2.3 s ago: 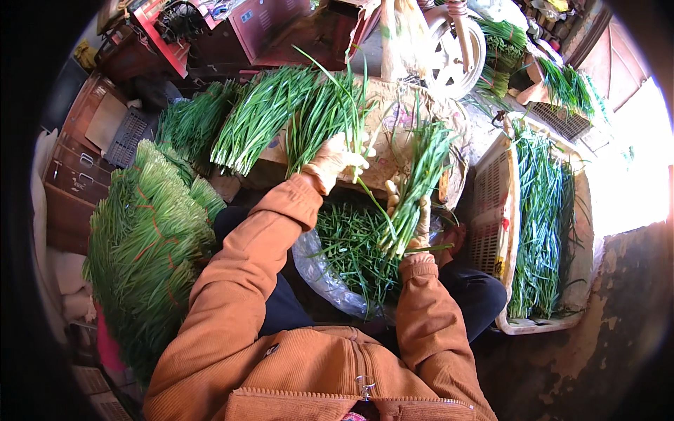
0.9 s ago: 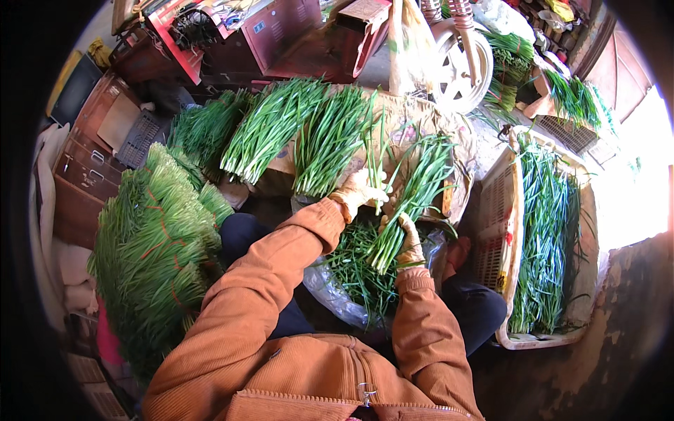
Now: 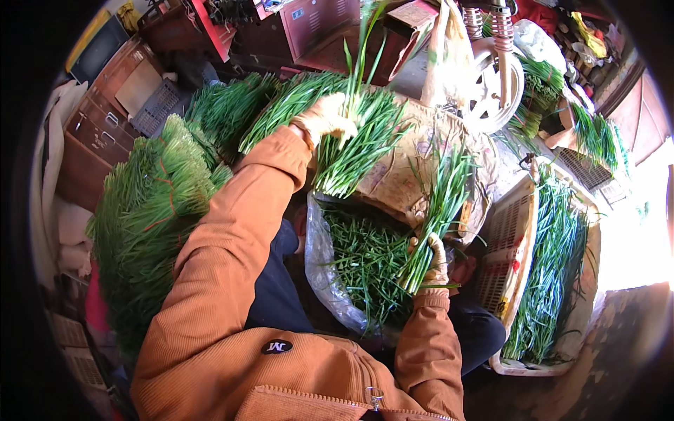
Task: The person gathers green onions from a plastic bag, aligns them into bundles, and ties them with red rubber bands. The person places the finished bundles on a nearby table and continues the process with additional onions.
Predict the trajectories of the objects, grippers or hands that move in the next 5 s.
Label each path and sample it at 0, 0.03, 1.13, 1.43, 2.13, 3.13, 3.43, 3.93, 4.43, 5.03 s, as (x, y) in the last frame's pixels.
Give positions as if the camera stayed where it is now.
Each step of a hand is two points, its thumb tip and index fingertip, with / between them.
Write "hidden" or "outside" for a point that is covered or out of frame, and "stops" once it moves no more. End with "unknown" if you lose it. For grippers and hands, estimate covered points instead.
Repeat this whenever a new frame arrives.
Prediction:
bunch of green onions: (440, 213) (438, 212) (383, 173) (408, 182) (339, 174) (333, 193) (348, 194) (341, 192) (334, 180) (325, 180)
left hand: (355, 126)/(357, 104) (355, 135)/(356, 117) (335, 170)/(333, 161) (349, 176)/(343, 153) (348, 152)/(359, 140) (317, 161)/(345, 142) (356, 187)/(382, 170) (346, 158)/(346, 155) (350, 168)/(351, 163) (316, 154)/(323, 155)
right hand: (430, 236)/(422, 219) (429, 236)/(421, 219) (378, 190)/(369, 179) (397, 199)/(392, 193) (373, 271)/(364, 268) (390, 224)/(378, 214) (373, 223)/(374, 219) (393, 254)/(385, 247) (374, 235)/(377, 221) (375, 253)/(375, 236)

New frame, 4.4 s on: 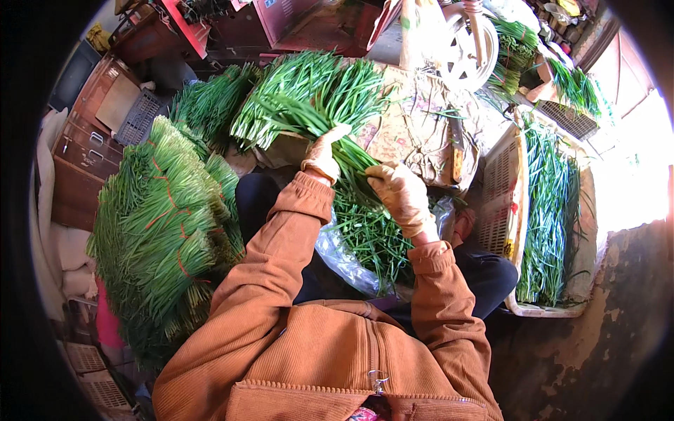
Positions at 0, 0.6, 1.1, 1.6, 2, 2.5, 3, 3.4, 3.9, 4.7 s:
bunch of green onions: (329, 139) (318, 145) (326, 134) (345, 144) (339, 142) (345, 141) (325, 135) (333, 141) (340, 144) (298, 131)
left hand: (342, 127)/(342, 124) (307, 121)/(314, 122) (299, 122)/(306, 118) (325, 122)/(332, 121) (323, 118)/(329, 120) (328, 120)/(332, 120) (301, 122)/(310, 115) (309, 121)/(315, 120) (323, 123)/(329, 120) (278, 112)/(286, 110)
right hand: (374, 183)/(375, 170) (378, 203)/(374, 189) (376, 242)/(367, 252) (409, 151)/(412, 138) (419, 157)/(423, 146) (399, 159)/(400, 155) (448, 192)/(444, 196) (406, 162)/(401, 151) (432, 168)/(427, 165) (481, 180)/(476, 179)

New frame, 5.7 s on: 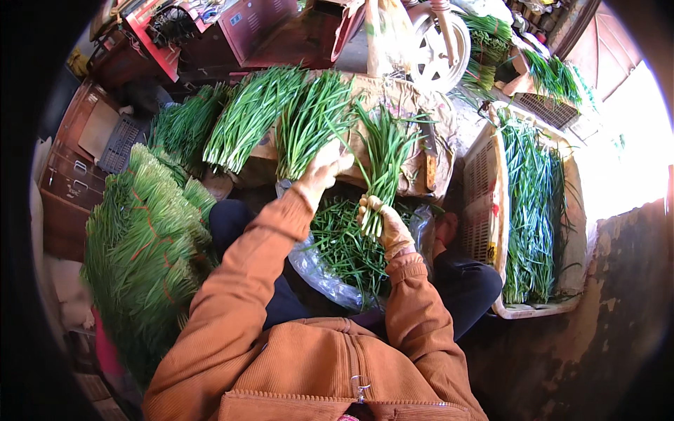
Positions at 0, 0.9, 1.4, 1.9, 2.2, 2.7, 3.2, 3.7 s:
bunch of green onions: (383, 168) (363, 178) (366, 178) stops
left hand: (349, 161)/(346, 149) (350, 204)/(373, 213) (358, 210)/(376, 219) (364, 215)/(378, 219) (361, 212)/(377, 220) (361, 213)/(377, 218) (371, 221)/(378, 221) (371, 217)/(379, 218)
right hand: (372, 199)/(362, 197) (387, 220)/(384, 215) (379, 219)/(383, 205) (388, 215)/(392, 204) (368, 228)/(378, 215) (376, 223)/(389, 211) (384, 213)/(384, 214) (387, 212)/(386, 214)

